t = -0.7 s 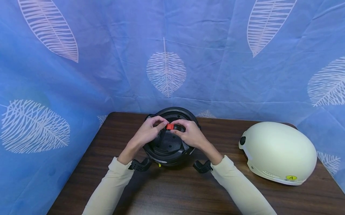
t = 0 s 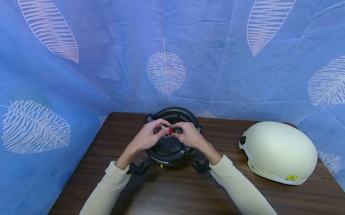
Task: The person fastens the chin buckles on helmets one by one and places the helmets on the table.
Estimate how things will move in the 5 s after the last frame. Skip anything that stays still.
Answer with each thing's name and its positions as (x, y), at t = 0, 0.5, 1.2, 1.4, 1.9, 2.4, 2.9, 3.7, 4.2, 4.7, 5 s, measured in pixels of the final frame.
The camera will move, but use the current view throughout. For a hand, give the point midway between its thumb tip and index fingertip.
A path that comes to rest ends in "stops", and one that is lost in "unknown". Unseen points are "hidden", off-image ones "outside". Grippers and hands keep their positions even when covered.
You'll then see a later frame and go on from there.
black helmet: (171, 139) (171, 137) (171, 137) (171, 137) (170, 137) (171, 136) (170, 136) (168, 133) (165, 132) stops
left hand: (173, 128) (181, 156) (182, 161) (182, 160) (183, 156) (182, 153) (180, 151) (193, 139) (188, 130) (174, 122) (165, 118)
right hand: (175, 131) (176, 133) (177, 135) (178, 134) (179, 129) (195, 119) (199, 132) (194, 133) (191, 132) (182, 131) (180, 129)

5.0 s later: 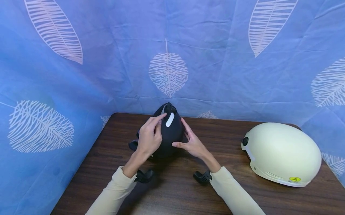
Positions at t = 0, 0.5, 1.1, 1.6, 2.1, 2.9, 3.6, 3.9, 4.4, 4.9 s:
black helmet: (164, 131) (161, 129) (156, 127) (154, 127) (151, 127) (147, 128) (145, 129) (143, 130) (140, 131) (136, 132)
left hand: (167, 118) (155, 113) (140, 111) (144, 111) (150, 113) (140, 112) (138, 113) (142, 115) (139, 115) (133, 115)
right hand: (182, 129) (180, 129) (177, 129) (175, 129) (172, 129) (169, 128) (167, 128) (164, 129) (161, 128) (157, 127)

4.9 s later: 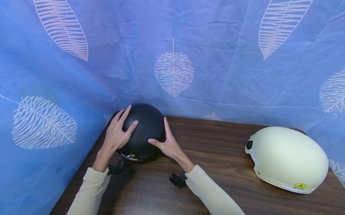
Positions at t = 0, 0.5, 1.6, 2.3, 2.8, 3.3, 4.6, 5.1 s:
black helmet: (140, 132) (135, 135) (131, 138) (131, 139) (131, 139) (131, 139) (133, 140) (135, 141)
left hand: (137, 114) (126, 116) (120, 122) stops
right hand: (161, 127) (153, 131) (141, 133) (141, 133) (141, 133) (141, 133) (153, 126) (188, 120)

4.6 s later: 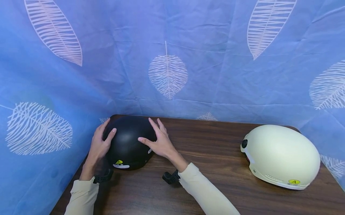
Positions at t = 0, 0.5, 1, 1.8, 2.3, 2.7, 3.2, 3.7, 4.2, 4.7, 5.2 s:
left hand: (117, 124) (137, 117) (162, 117) (200, 125) (233, 134) (259, 140) (289, 145) (291, 148) (290, 149) (286, 147) (280, 145)
right hand: (148, 128) (182, 120) (217, 121) (267, 124) (311, 132) (316, 137) (319, 145) (319, 147) (319, 145) (317, 140) (312, 135)

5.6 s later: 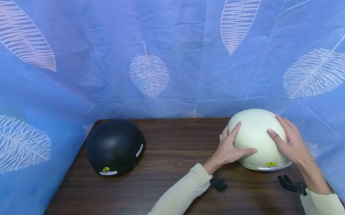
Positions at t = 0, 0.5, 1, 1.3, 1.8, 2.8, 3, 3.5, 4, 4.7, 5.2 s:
cream helmet: (258, 139) (253, 138) (249, 138) (247, 138) (244, 138) (237, 137) (234, 137) (228, 137) (223, 136) (213, 137) (206, 136)
left hand: (251, 135) (238, 124) (229, 124) (226, 123) (222, 125) (227, 118) (224, 119) (217, 120) (210, 120) (205, 114) (205, 107)
right hand: (279, 122) (271, 120) (269, 123) (267, 124) (265, 123) (248, 126) (242, 128) (238, 133) (237, 139) (221, 138) (206, 141)

